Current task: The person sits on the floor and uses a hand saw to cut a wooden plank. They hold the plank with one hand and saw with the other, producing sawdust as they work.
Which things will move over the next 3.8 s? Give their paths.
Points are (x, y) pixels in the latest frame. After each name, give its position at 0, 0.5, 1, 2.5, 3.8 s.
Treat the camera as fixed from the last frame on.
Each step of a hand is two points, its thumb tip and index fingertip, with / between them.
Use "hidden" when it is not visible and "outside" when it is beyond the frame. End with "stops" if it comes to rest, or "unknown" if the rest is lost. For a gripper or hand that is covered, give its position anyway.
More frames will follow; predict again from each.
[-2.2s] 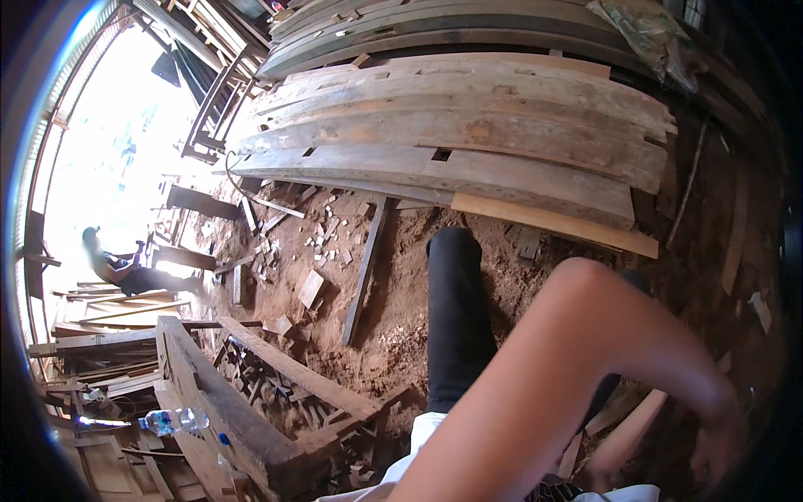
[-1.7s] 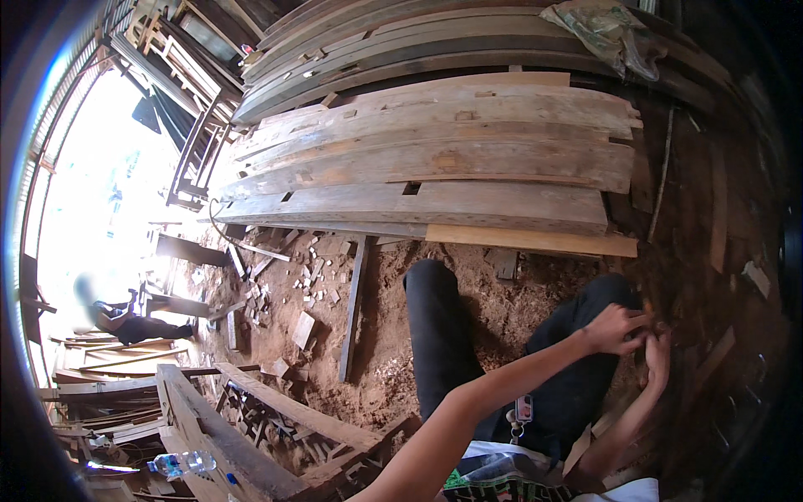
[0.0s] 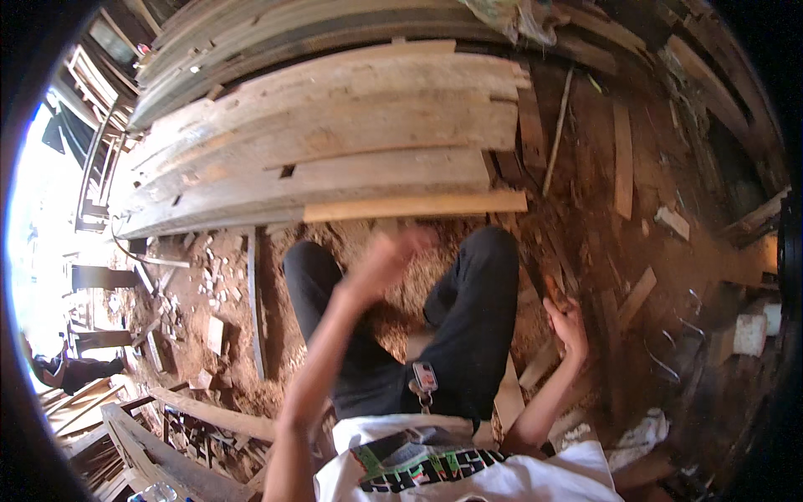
hand saw with orange handle: (547, 274) (535, 274) (539, 282) (544, 266) (569, 245)
right hand: (545, 300)/(550, 309) (533, 302)/(539, 306) (534, 308)/(542, 314) (548, 303)/(551, 315) (584, 292)/(590, 294)

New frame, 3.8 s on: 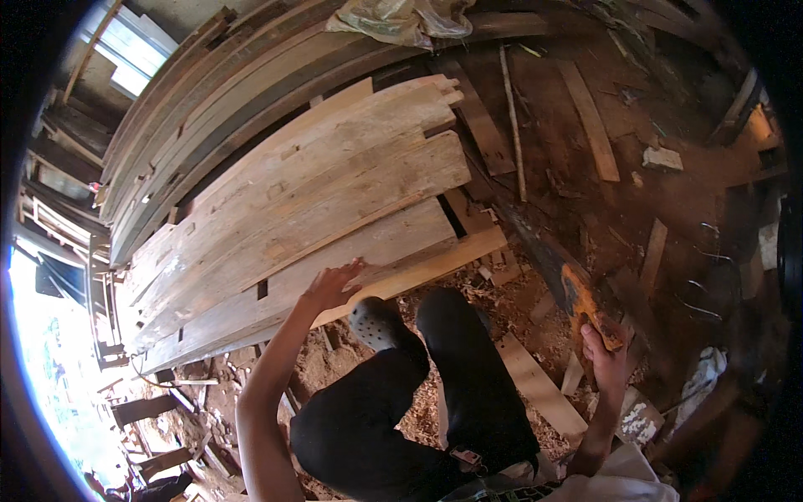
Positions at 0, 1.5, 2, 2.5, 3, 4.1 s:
hand saw with orange handle: (561, 279) (511, 247) (490, 234) (499, 235) (538, 219) (537, 269)
left hand: (359, 286)/(361, 265) (415, 312)/(431, 289) (425, 303)/(435, 283) stops
right hand: (589, 328)/(597, 322) (533, 283)/(538, 283) (523, 278)/(530, 286) (530, 267)/(539, 272) (589, 251)/(597, 258) (587, 325)/(592, 324)

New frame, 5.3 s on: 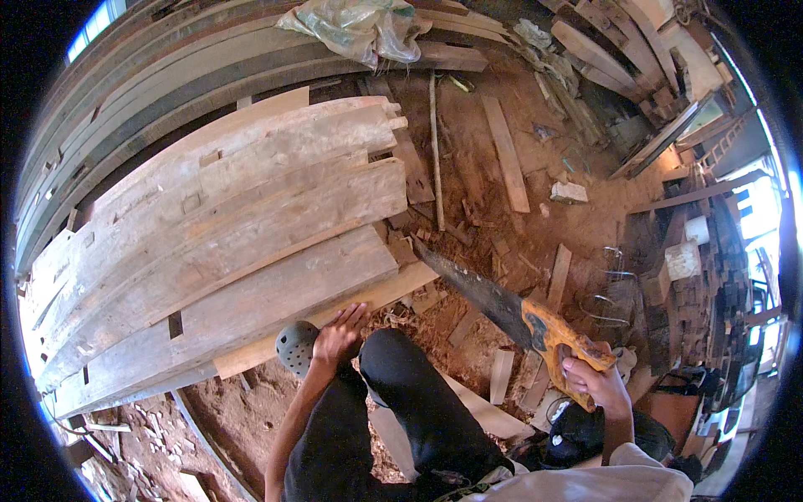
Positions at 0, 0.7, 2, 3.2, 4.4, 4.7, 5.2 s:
hand saw with orange handle: (512, 315) (489, 292) (433, 256) (487, 296) (503, 341) (512, 340) (474, 298)
right hand: (565, 363)/(573, 365) (534, 320)/(533, 329) (463, 280)/(464, 284) (534, 340)/(539, 342) (540, 403)/(549, 397) (552, 404)/(552, 394) (528, 345)/(534, 353)

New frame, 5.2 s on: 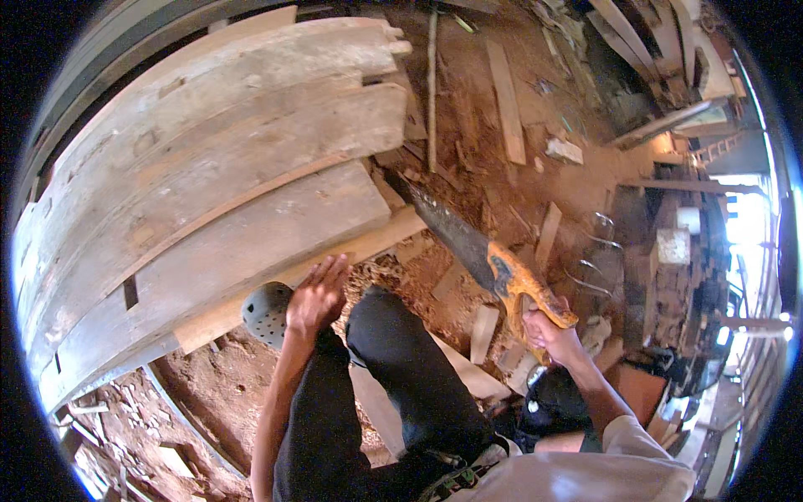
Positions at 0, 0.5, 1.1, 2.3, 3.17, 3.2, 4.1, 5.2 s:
hand saw with orange handle: (479, 257) (483, 257) (495, 271) (456, 241) (482, 262) (482, 261) (501, 278) (461, 238)
right hand: (537, 319)/(543, 329) (528, 321)/(535, 320) (540, 330)/(542, 334) (484, 308)/(489, 304) (526, 330)/(535, 326) (527, 332)/(536, 329) (548, 344)/(557, 339) (502, 300)/(508, 304)

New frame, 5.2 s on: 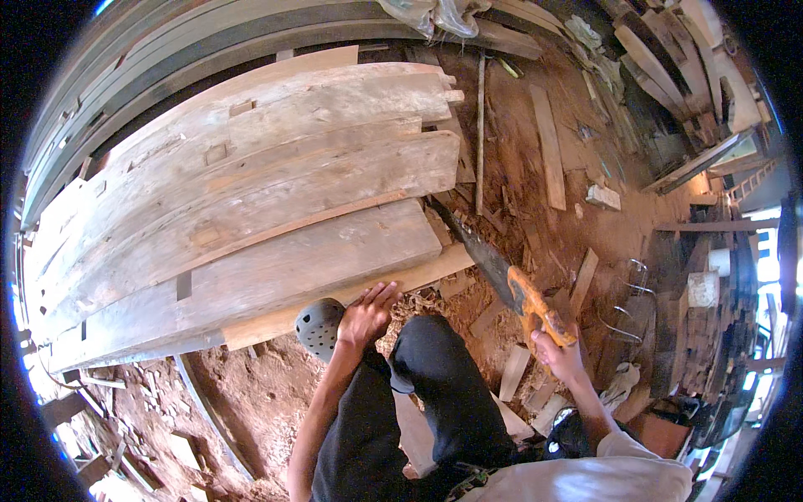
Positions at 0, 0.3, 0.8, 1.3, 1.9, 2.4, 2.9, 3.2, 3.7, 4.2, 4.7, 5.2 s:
hand saw with orange handle: (502, 276) (504, 276) (505, 276) (494, 268) (493, 263) (493, 261) (490, 250) (493, 249) (488, 248) (479, 241) (519, 281) (546, 311)
left hand: (385, 313)/(397, 294) (383, 312)/(397, 294) (384, 312)/(397, 295) (387, 316)/(396, 299) (387, 313)/(395, 295) (387, 311)/(390, 293) (382, 309)/(382, 294) stops
right hand: (534, 334)/(539, 338) (535, 336)/(542, 339) (541, 333)/(540, 321) (518, 312)/(521, 311) (519, 300)/(523, 308) (519, 295)/(519, 302) (517, 269)/(515, 278) (517, 273)/(518, 279) (515, 268)/(514, 279) (499, 261)/(504, 271) (549, 326)/(553, 329) (582, 365)/(583, 362)

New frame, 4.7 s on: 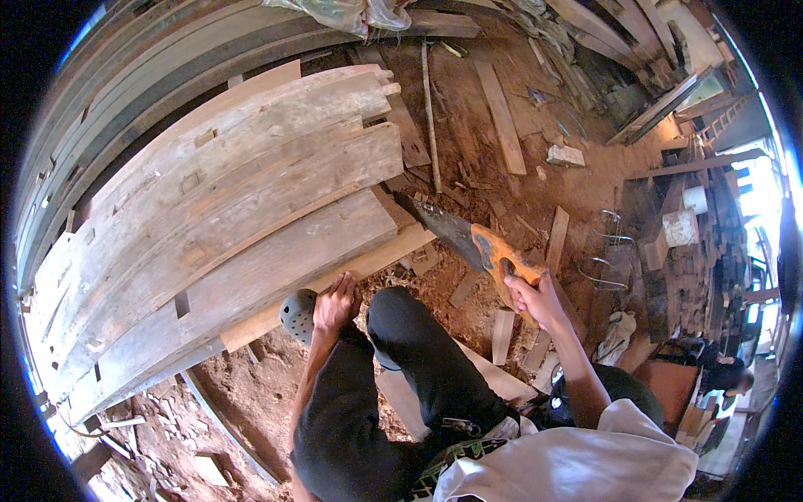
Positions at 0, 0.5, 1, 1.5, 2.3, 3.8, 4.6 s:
hand saw with orange handle: (468, 242) (495, 265) (512, 276) (512, 269) (464, 238) (480, 268) (456, 240)
right hand: (504, 279)/(510, 281) (540, 309)/(542, 306) (562, 317)/(561, 319) (567, 310)/(571, 314) (506, 272)/(515, 282) (516, 319)/(523, 318) (493, 278)/(500, 279)

